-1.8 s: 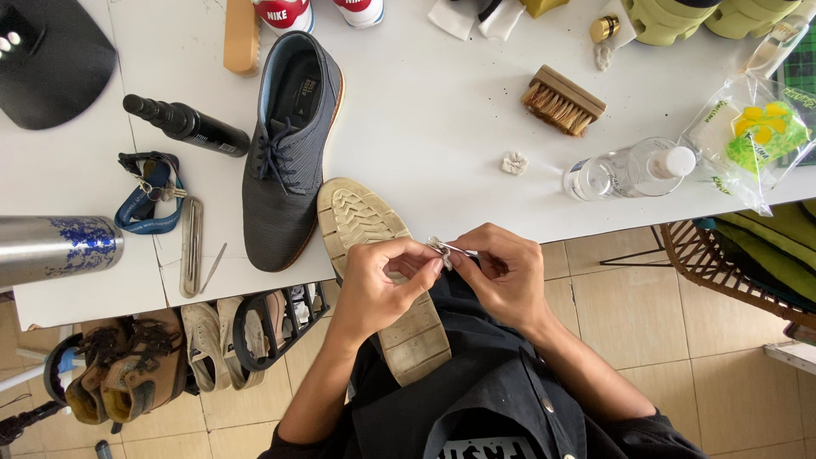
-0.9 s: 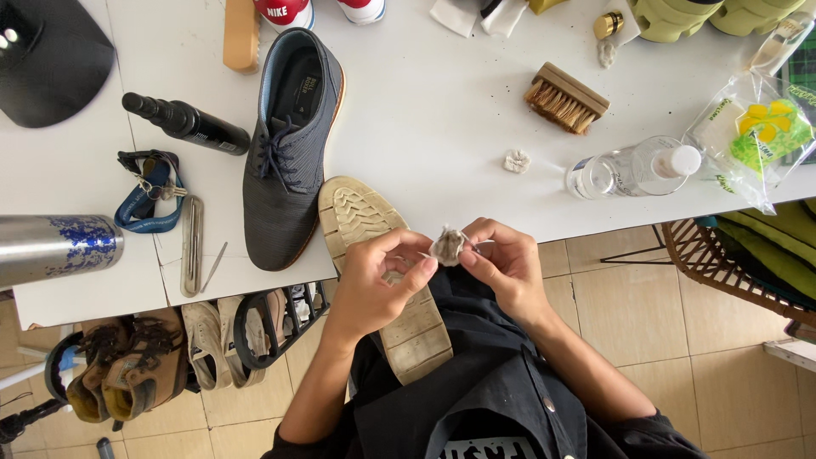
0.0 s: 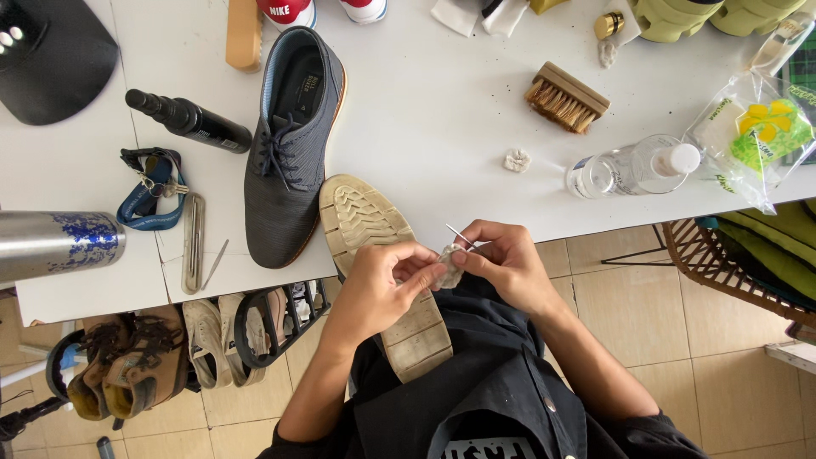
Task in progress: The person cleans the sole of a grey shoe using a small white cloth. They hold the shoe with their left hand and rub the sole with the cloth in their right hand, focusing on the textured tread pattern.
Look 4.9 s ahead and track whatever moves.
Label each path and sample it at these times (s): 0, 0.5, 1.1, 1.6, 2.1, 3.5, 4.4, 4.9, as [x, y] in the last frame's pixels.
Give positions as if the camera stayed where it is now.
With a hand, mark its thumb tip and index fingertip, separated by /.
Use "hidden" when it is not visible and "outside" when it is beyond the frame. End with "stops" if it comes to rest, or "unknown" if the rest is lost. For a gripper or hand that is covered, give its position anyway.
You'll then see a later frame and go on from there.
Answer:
small stained white cloth: [449, 265] [444, 245] [433, 262] [431, 256] [438, 271] [432, 296] [431, 295] [438, 292]
thin metal pick: [460, 236] [474, 245] [453, 253] [443, 260] [446, 272] hidden hidden hidden
left hand: [446, 267]/[445, 266] [446, 265]/[445, 265] [447, 271]/[443, 240] [432, 269]/[428, 249] [434, 279]/[429, 263] [412, 366]/[404, 299] [409, 367]/[403, 298] [408, 367]/[396, 305]
right hand: [451, 253]/[449, 255] [452, 253]/[452, 243] [444, 258]/[437, 255] [446, 258]/[441, 256] [429, 288]/[438, 264] [464, 297]/[442, 299] [455, 286]/[442, 297] [445, 282]/[430, 288]

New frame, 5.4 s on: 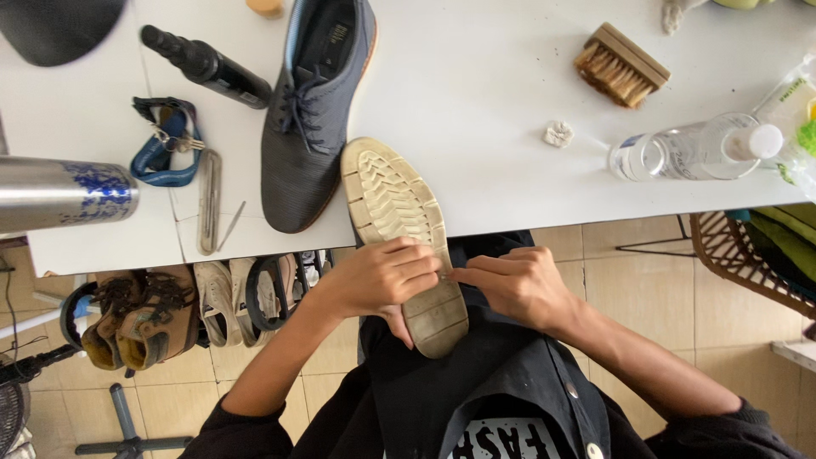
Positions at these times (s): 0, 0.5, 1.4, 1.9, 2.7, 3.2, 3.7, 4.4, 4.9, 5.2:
grey shoe with cream sole: [405, 247] [406, 250] [400, 250] [409, 259] [399, 293] [410, 281] [405, 270] [402, 266] [405, 264] [404, 271]
small stained white cloth: [450, 275] [457, 275] [425, 236] [427, 251] [439, 259] [413, 227] [410, 227] [406, 223] stops
left hand: [427, 347]/[426, 281] [420, 348]/[420, 282] [384, 235]/[331, 183] [403, 240]/[350, 164] [382, 316]/[386, 196] [423, 289]/[397, 189] [427, 288]/[400, 191] [425, 283]/[398, 191] stops
right hand: [478, 267]/[455, 277] [471, 265]/[456, 273] [427, 229]/[415, 229] [431, 241]/[416, 240] [438, 257]/[428, 253] [429, 233]/[417, 241] [448, 236]/[420, 236] [434, 222]/[418, 235] [432, 228]/[410, 235] [441, 218]/[413, 228]

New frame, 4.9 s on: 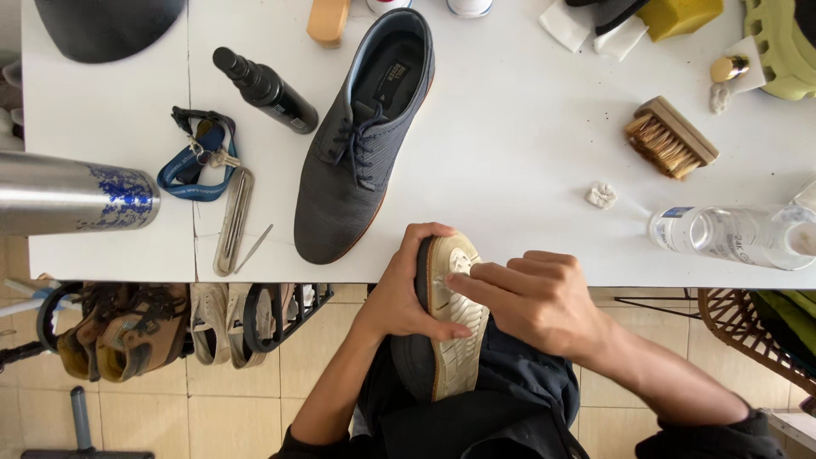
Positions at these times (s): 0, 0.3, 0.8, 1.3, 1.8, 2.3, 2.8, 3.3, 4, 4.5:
grey shoe with cream sole: [444, 316] [442, 323] [447, 325] [448, 323] [449, 322] [450, 333] [449, 330] [445, 318] stops
small stained white cloth: [445, 280] [448, 278] [451, 282] [503, 261] [481, 294] [467, 306] [444, 282] [442, 273] [442, 277] [455, 270]
left hand: [462, 335]/[444, 235] [458, 337]/[438, 232] [466, 334]/[445, 233] [469, 320]/[448, 230] [459, 320]/[444, 228] [416, 261]/[448, 225] [420, 245]/[453, 238] [425, 236]/[454, 231] [441, 244]/[455, 235] [445, 245]/[456, 238]
right hand: [483, 285]/[455, 288] [491, 274]/[459, 280] [481, 277]/[464, 288] [515, 260]/[502, 255] [487, 292]/[472, 279] [476, 307]/[466, 295] [471, 281]/[455, 287] [478, 288]/[446, 279] [475, 275]/[450, 281] [487, 267]/[466, 268]

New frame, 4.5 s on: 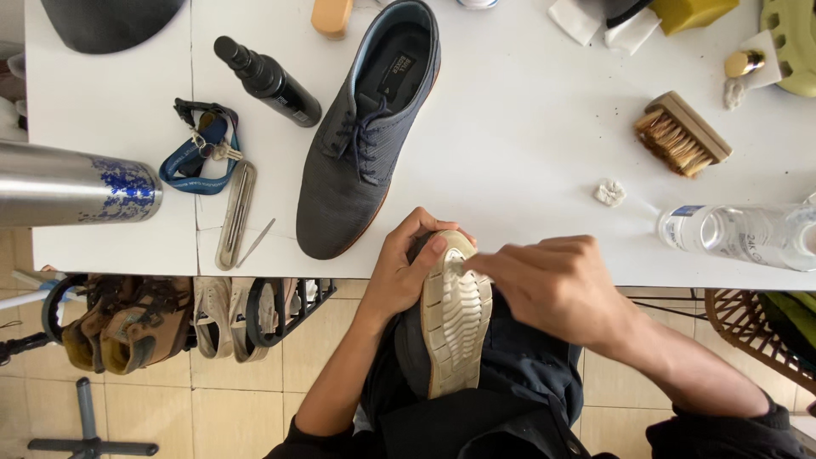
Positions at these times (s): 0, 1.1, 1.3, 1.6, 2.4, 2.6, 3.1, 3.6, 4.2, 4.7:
grey shoe with cream sole: [449, 315] [452, 336] [453, 337] [455, 332] [454, 335] [450, 337] [451, 328] [450, 326] [448, 316] [445, 314]
small stained white cloth: [460, 265] [493, 312] [473, 300] [463, 292] [472, 290] [484, 286] [469, 284] [491, 283] [468, 288] [460, 289]
left hand: [450, 240]/[461, 233] [467, 365]/[463, 242] [467, 361]/[465, 247] [469, 361]/[468, 241] [471, 356]/[469, 238] [471, 358]/[470, 241] [470, 344]/[466, 231] [470, 346]/[467, 236] [470, 344]/[470, 232] [465, 341]/[467, 231]
right hand: [493, 263]/[471, 264] [513, 301]/[495, 302] [492, 296]/[480, 304] [491, 282]/[477, 296] [501, 283]/[481, 294] [509, 276]/[497, 288] [492, 276]/[475, 287] [514, 279]/[495, 282] [493, 279]/[474, 291] [483, 275]/[463, 288]

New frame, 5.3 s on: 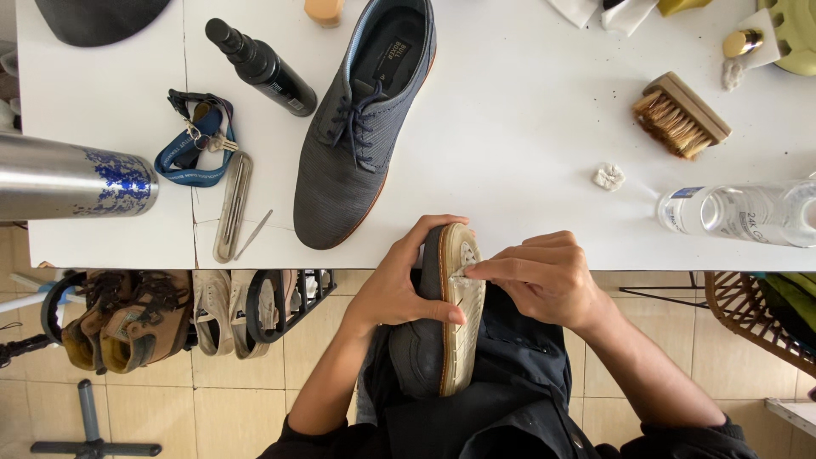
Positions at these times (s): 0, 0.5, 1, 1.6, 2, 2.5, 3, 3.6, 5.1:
small stained white cloth: [462, 274] [477, 265] [463, 271] [466, 271] [497, 295] [468, 314] [454, 314] [453, 304] [454, 300]
left hand: [466, 327]/[465, 220] [466, 331]/[465, 221] [470, 326]/[463, 221] [474, 326]/[465, 222] [468, 322]/[426, 224] [453, 329]/[449, 302] [451, 320]/[446, 306] [462, 325]/[451, 298] [434, 338]/[415, 217]
right hand: [485, 264]/[473, 277] [502, 261]/[487, 273] [503, 272]/[476, 278] [509, 284]/[479, 282] [507, 291]/[494, 288] [476, 314]/[467, 309] [453, 319]/[448, 304] [464, 310]/[458, 303] [457, 298]/[449, 293]

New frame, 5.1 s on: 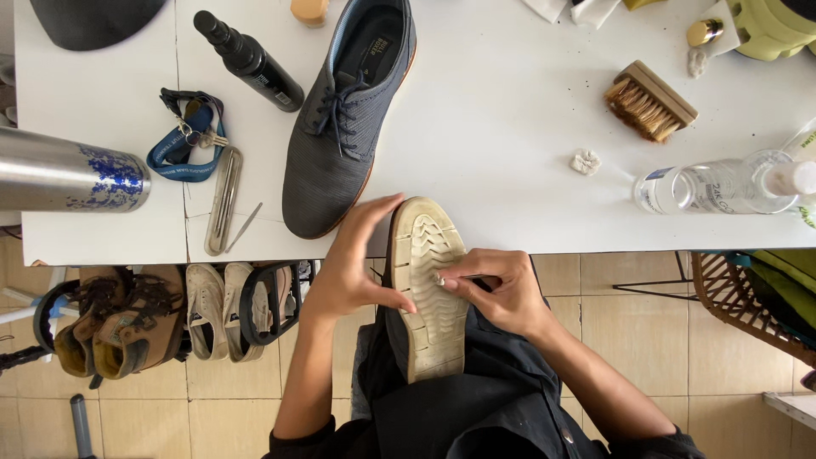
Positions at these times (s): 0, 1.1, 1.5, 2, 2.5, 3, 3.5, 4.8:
small stained white cloth: [439, 278] [430, 286] [437, 281] [436, 287] [440, 288] [462, 280] [458, 277] [449, 280]
left hand: [420, 316]/[399, 200] [439, 340]/[417, 210] [444, 342]/[416, 211] [452, 341]/[422, 211] [457, 339]/[426, 211] stops
right hand: [441, 276]/[433, 271] [451, 281]/[438, 286] [483, 288]/[446, 282] [472, 282]/[446, 289] [463, 282]/[450, 291] [480, 273]/[468, 284] [484, 274]/[472, 285] [490, 280]/[460, 282]

